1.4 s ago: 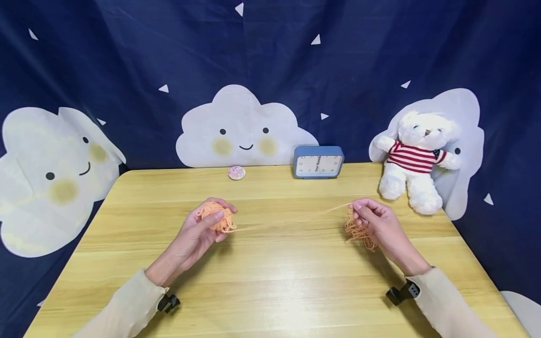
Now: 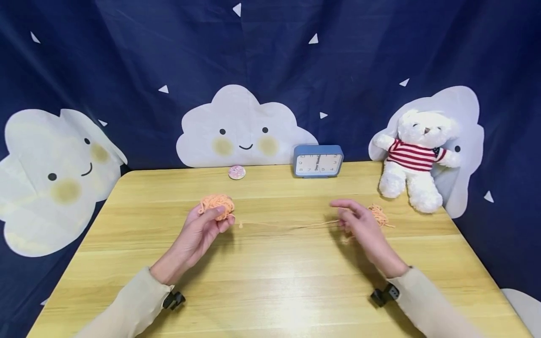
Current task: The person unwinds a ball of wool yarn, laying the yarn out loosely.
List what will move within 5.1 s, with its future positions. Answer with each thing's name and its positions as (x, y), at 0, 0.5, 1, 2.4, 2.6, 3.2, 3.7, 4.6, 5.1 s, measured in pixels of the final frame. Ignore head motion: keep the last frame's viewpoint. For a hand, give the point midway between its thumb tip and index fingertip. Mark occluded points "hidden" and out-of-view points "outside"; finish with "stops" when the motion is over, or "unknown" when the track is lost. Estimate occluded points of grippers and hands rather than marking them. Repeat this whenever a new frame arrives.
orange yarn ball: (217, 207) (225, 205) (220, 207) (210, 222) (210, 219) (209, 213) (212, 213) (220, 212) (220, 213)
right hand: (335, 209) (273, 221) (273, 225) (370, 192) (383, 187) (408, 186) (380, 211) (287, 210) (274, 221)

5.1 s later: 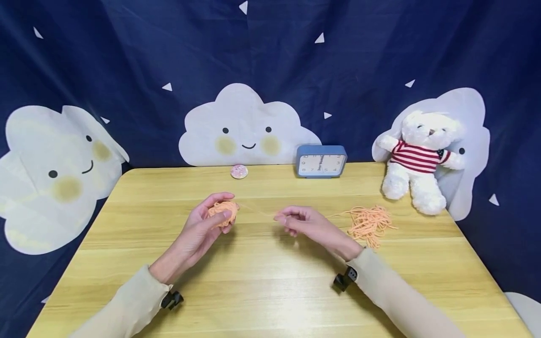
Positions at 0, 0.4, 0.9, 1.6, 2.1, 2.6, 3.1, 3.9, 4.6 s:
orange yarn ball: (223, 213) (218, 214) (216, 214) (213, 211) (212, 211) (214, 209) (215, 203) (222, 203) (217, 212)
left hand: (231, 205) (225, 207) (223, 206) (217, 205) (216, 204) (218, 202) (219, 198) (221, 198) (218, 204)
right hand: (278, 221) (311, 205) (360, 192) (408, 192) (396, 203) (370, 199) (283, 219) (328, 205) (373, 187)

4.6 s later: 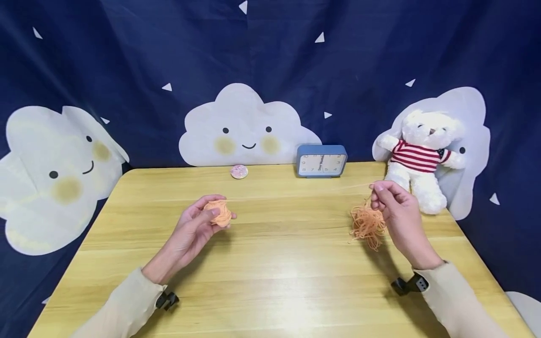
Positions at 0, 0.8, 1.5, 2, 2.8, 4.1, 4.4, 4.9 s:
orange yarn ball: (218, 212) (209, 207) (214, 201) (218, 201) (217, 201) (201, 206) (203, 205) (211, 205)
left hand: (219, 205) (207, 199) (213, 199) (218, 197) (214, 194) (208, 197) (209, 197) (213, 196)
right hand: (374, 186) (410, 206) (350, 207) (279, 224) (334, 211) (399, 204) (397, 213) (377, 198)

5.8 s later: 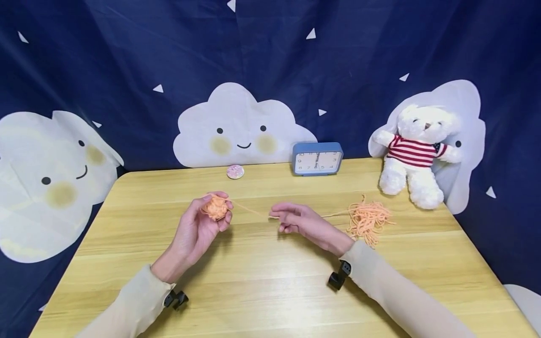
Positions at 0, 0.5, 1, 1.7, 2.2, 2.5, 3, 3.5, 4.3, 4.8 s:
orange yarn ball: (216, 207) (214, 209) (211, 223) (269, 290) (269, 290) (270, 290) (268, 281) (245, 241) (220, 212) (224, 209)
left hand: (215, 196) (214, 197) (212, 199) (229, 216) (261, 256) (272, 281) (272, 285) (246, 241) (219, 205) (226, 206)
right hand: (275, 215) (300, 217) (340, 201) (353, 199) (365, 203) (366, 206) (375, 206) (392, 203) (416, 201) (397, 209)

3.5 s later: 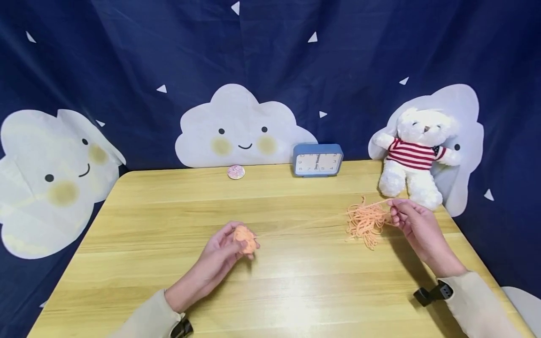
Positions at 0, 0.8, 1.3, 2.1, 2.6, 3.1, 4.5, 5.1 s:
orange yarn ball: (245, 239) (221, 210) (225, 208) (230, 202) (229, 200) (221, 197) (217, 214) (216, 206)
left hand: (246, 240) (220, 204) (227, 205) (230, 197) (227, 194) (226, 196) (220, 198) (217, 201)
right hand: (391, 204) (415, 202) (396, 210) (305, 213) (286, 228) (297, 228) (386, 196) (395, 195)

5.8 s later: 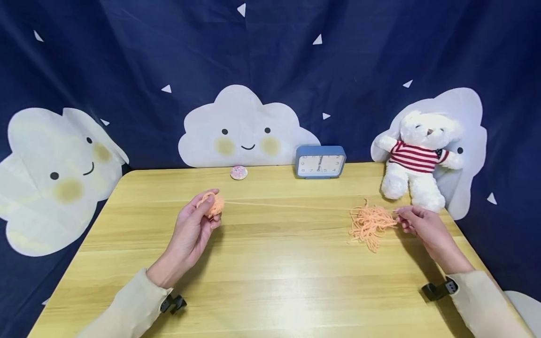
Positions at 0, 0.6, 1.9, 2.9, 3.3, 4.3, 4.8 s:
orange yarn ball: (212, 204) (222, 202) (224, 204) (216, 213) (215, 210) (210, 203) (218, 202)
left hand: (213, 194) (222, 198) (226, 200) (218, 204) (214, 203) (214, 199) (213, 195)
right hand: (397, 212) (384, 202) (296, 213) (367, 190) (388, 189) (401, 208) (388, 203)

